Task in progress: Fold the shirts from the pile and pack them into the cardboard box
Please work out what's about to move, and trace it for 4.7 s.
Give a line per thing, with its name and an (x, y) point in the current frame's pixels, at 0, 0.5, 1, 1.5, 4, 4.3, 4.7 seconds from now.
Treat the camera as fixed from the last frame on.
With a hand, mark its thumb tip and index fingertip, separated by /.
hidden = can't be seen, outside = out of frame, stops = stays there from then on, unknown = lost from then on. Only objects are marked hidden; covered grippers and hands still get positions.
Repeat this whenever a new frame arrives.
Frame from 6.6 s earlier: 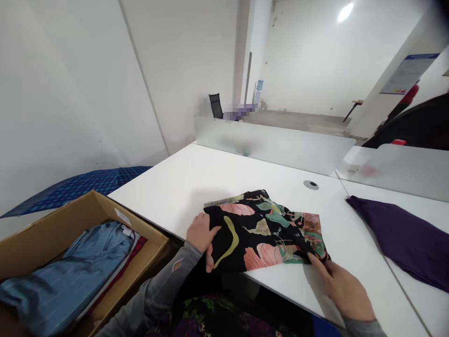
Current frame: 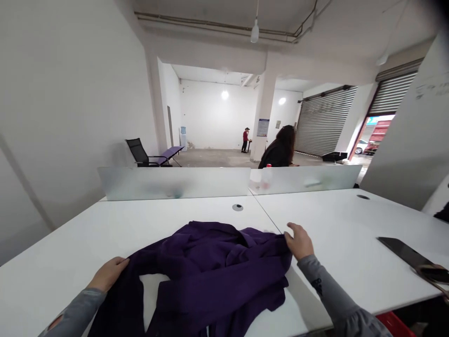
purple button-up shirt: (214, 273) (215, 272) (211, 285) (208, 255) (218, 263) (218, 258) (216, 265)
left hand: (134, 252)/(124, 264) (158, 248)/(161, 249) (138, 266)/(140, 257) (146, 184)/(142, 175) (178, 273)/(175, 269) (176, 270)/(172, 267) (188, 287)/(180, 267)
right hand: (285, 231)/(283, 227) (245, 236)/(242, 235) (284, 232)/(283, 230) (242, 179)/(244, 174) (272, 231)/(268, 221) (245, 316)/(238, 303) outside

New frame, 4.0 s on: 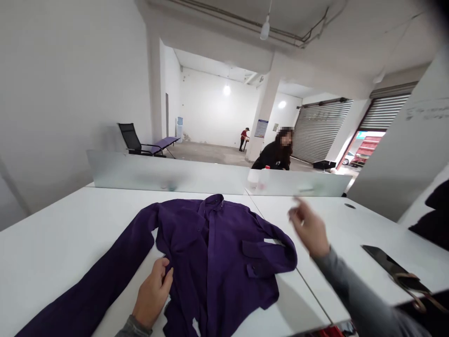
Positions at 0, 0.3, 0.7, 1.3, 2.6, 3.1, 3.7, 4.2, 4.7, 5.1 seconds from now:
left hand: (173, 270)/(170, 265) (171, 266)/(167, 263) (184, 285)/(175, 264) (189, 308)/(181, 269) (130, 263)/(132, 248) (156, 259)/(145, 265) (161, 335)/(155, 317) (60, 309)/(55, 308) outside/(214, 322) (129, 263)/(137, 248)
right hand: (276, 235)/(271, 225) (239, 316)/(232, 303) outside (204, 323)/(199, 311) (269, 260)/(264, 260) (247, 275)/(243, 263) (239, 325)/(231, 314) (271, 281)/(263, 271) outside/(227, 321) (213, 264)/(212, 261)

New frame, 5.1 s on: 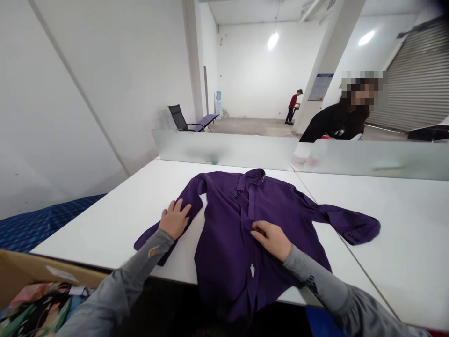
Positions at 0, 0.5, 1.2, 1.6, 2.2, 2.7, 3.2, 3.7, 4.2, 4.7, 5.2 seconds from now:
purple button-up shirt: (251, 234) (244, 230) (241, 221) (247, 232) (245, 228) (246, 231) (247, 232) (245, 227) (245, 231) (246, 241) (247, 236)
left hand: (188, 215)/(192, 206) (144, 197)/(147, 196) (151, 183)/(154, 180) (193, 217)/(188, 223) (195, 252)/(193, 250) (223, 297)/(209, 291) (197, 293)/(212, 274) (192, 263)/(198, 259) (183, 261)/(194, 247) (193, 307)/(195, 291) (236, 265)/(230, 261)
right hand: (254, 230)/(253, 227) (238, 185)/(242, 186) (244, 162)/(243, 160) (249, 191)/(249, 191) (257, 257)/(256, 247) (258, 305)/(247, 284) (284, 279)/(277, 261) (304, 254)/(303, 257) (301, 289)/(291, 271) (324, 287)/(324, 280) (249, 284)/(238, 275)

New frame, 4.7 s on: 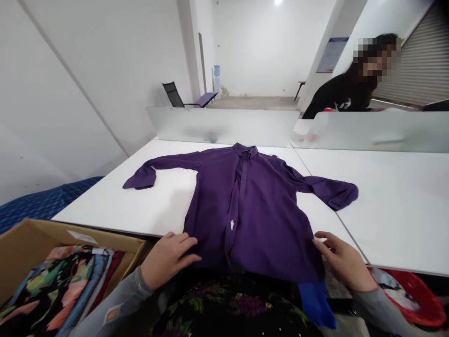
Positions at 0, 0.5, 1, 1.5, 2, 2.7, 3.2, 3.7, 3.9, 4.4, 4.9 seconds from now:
purple button-up shirt: (244, 211) (245, 207) (245, 207) (243, 212) (242, 210) (241, 207) (243, 203) (245, 202) (244, 197) (242, 208) (243, 203)
left hand: (197, 255)/(198, 245) (233, 226)/(228, 224) (239, 228)/(240, 226) (190, 204)/(194, 200) (232, 194)/(225, 198) (239, 188)/(235, 192) (239, 194)/(238, 193) (242, 197)/(246, 197) (246, 202)/(244, 201) (236, 203)/(240, 199) (231, 204)/(236, 199)
right hand: (310, 240)/(311, 237) (245, 240)/(235, 234) (257, 240)/(248, 235) (251, 186)/(250, 180) (250, 185)/(249, 180) (248, 165)/(246, 165) (242, 152)/(243, 151) (241, 146)/(241, 147) (246, 139)/(246, 139) (258, 158)/(254, 155) (251, 151)/(249, 150)

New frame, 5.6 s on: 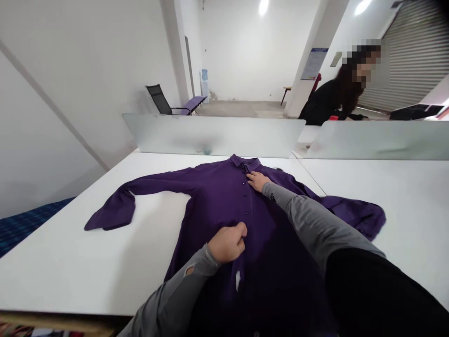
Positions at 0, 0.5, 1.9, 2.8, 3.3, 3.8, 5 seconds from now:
purple button-up shirt: (247, 234) (248, 245) (256, 261) (246, 235) (245, 230) (245, 230) (245, 243)
left hand: (239, 242)/(246, 238) (235, 237)/(246, 229) (235, 330)/(255, 308) (251, 313)/(255, 266) (250, 313)/(253, 263) (251, 312)/(252, 260) (241, 294)/(245, 261)
right hand: (249, 180)/(247, 173) (293, 256)/(283, 242) (265, 322)/(248, 312) (240, 171)/(243, 171) (242, 170)/(244, 169) (244, 167)/(243, 166) (249, 196)/(248, 189)

